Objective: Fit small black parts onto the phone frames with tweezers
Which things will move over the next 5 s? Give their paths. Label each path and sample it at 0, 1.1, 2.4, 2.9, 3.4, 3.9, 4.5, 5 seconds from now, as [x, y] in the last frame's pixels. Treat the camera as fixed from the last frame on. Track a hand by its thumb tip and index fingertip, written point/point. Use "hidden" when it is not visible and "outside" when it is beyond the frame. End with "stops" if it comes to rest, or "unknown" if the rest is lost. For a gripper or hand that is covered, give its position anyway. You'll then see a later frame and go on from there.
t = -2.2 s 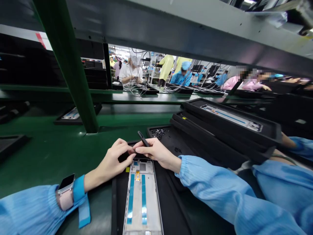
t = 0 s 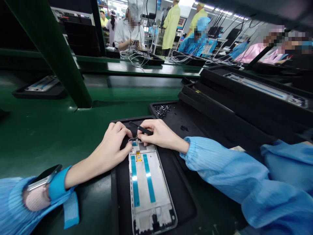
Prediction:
black tweezers: [141, 129] [138, 134] [143, 125] [142, 124] [141, 125] [160, 109] [208, 97] [184, 104]
black tray with phone frame: [149, 180] [149, 180] [149, 180] [149, 180] [149, 180] [132, 120] [122, 83] [121, 79]
left hand: [131, 141]/[132, 139] [132, 143]/[136, 144] [129, 140]/[130, 145] stops
right hand: [140, 136]/[140, 137] [141, 139]/[140, 140] [132, 131]/[137, 132] [131, 133]/[135, 136] [133, 133]/[135, 135] [151, 109]/[150, 116] [194, 104]/[194, 107] [180, 108]/[181, 108]

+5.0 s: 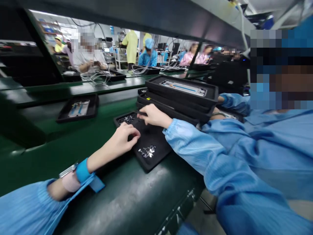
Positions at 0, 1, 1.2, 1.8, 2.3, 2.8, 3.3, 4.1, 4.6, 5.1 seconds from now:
black tweezers: [142, 114] hidden [211, 125] [150, 127] [143, 121] [146, 123] [145, 126] [145, 125] [136, 140] [138, 139]
small black part: hidden hidden hidden hidden hidden hidden hidden [139, 135] [125, 155] [124, 153]
left hand: [138, 136]/[140, 139] [194, 169]/[191, 171] [184, 171]/[186, 173] [120, 152]/[117, 150] [121, 159]/[117, 155] [123, 159]/[121, 155] [123, 160]/[121, 157] [125, 159]/[122, 156] [126, 155]/[121, 151] [124, 151]/[119, 151]
right hand: [140, 117]/[141, 118] [279, 75]/[282, 71] [194, 127]/[185, 125] [146, 129]/[145, 131] [142, 128]/[141, 130] [142, 131]/[140, 132] [142, 134]/[140, 134] [139, 134]/[139, 135] [125, 153]/[126, 154] [134, 147]/[128, 153]

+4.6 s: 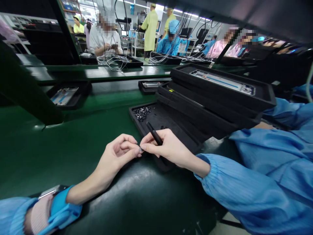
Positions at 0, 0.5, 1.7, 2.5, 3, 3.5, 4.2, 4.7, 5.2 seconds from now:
black tweezers: [155, 134] [157, 134] [154, 133] [150, 139] [150, 142] [150, 139] [150, 147] [152, 137] [151, 140]
small black part: [141, 149] [139, 147] [139, 147] [140, 151] [143, 157] [142, 155] [139, 151] [140, 149] [139, 147]
left hand: [142, 149]/[136, 144] [140, 145]/[134, 143] [140, 146]/[134, 145] [142, 150]/[136, 147] [143, 157]/[141, 149] [144, 154]/[137, 148] [142, 148]/[134, 144] [141, 150]/[140, 149] [141, 150]/[139, 152]
right hand: [141, 147]/[141, 148] [150, 142]/[144, 148] [143, 141]/[141, 142] [139, 150]/[140, 151] [144, 155]/[141, 156] [142, 154]/[143, 154] [142, 152]/[138, 149] [139, 147]/[140, 150] [142, 146]/[140, 148]

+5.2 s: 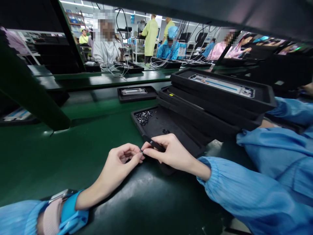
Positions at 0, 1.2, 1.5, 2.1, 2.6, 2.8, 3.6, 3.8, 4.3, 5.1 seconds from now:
black tweezers: [154, 144] [156, 130] [157, 132] [160, 127] [151, 127] [128, 129] [117, 145] [119, 145] [118, 146] [117, 150]
black tray with phone frame: [136, 93] [132, 92] [127, 95] [78, 154] [120, 184] [137, 196] stops
small black part: [142, 151] [146, 136] [146, 138] [149, 135] [141, 136] [122, 141] [109, 158] [110, 157] [110, 158] [111, 160]
left hand: [143, 154]/[142, 156] [121, 104]/[120, 101] [114, 105]/[112, 105] [115, 173]/[109, 184] unknown
right hand: [145, 150]/[142, 152] [150, 137]/[148, 141] [151, 140]/[148, 143] [153, 136]/[151, 139] [144, 133]/[144, 136] [126, 139]/[126, 140] [111, 155]/[111, 157] [112, 153]/[111, 157] [114, 155]/[111, 158] [117, 157]/[114, 160]

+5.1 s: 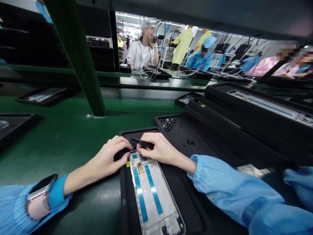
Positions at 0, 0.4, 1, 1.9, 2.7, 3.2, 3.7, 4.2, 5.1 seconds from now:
black tweezers: [143, 144] [144, 142] [143, 143] [140, 147] hidden hidden [137, 133] [143, 130] [146, 132]

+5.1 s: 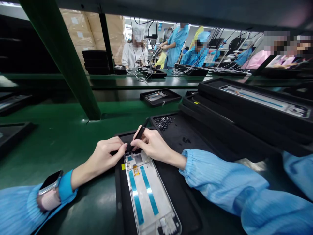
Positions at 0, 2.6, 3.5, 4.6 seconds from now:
black tweezers: [140, 133] hidden hidden [165, 123]
black tray with phone frame: [153, 189] [140, 155] [131, 93] [131, 93]
black tray with phone frame: [159, 97] [149, 93] [125, 166] [142, 176]
left hand: [127, 146]/[126, 156] [143, 194]/[142, 187] [111, 119]/[114, 117] [129, 134]/[130, 133]
right hand: [130, 142]/[135, 141] [136, 99]/[138, 96] [165, 225]/[161, 219] [165, 126]/[166, 126]

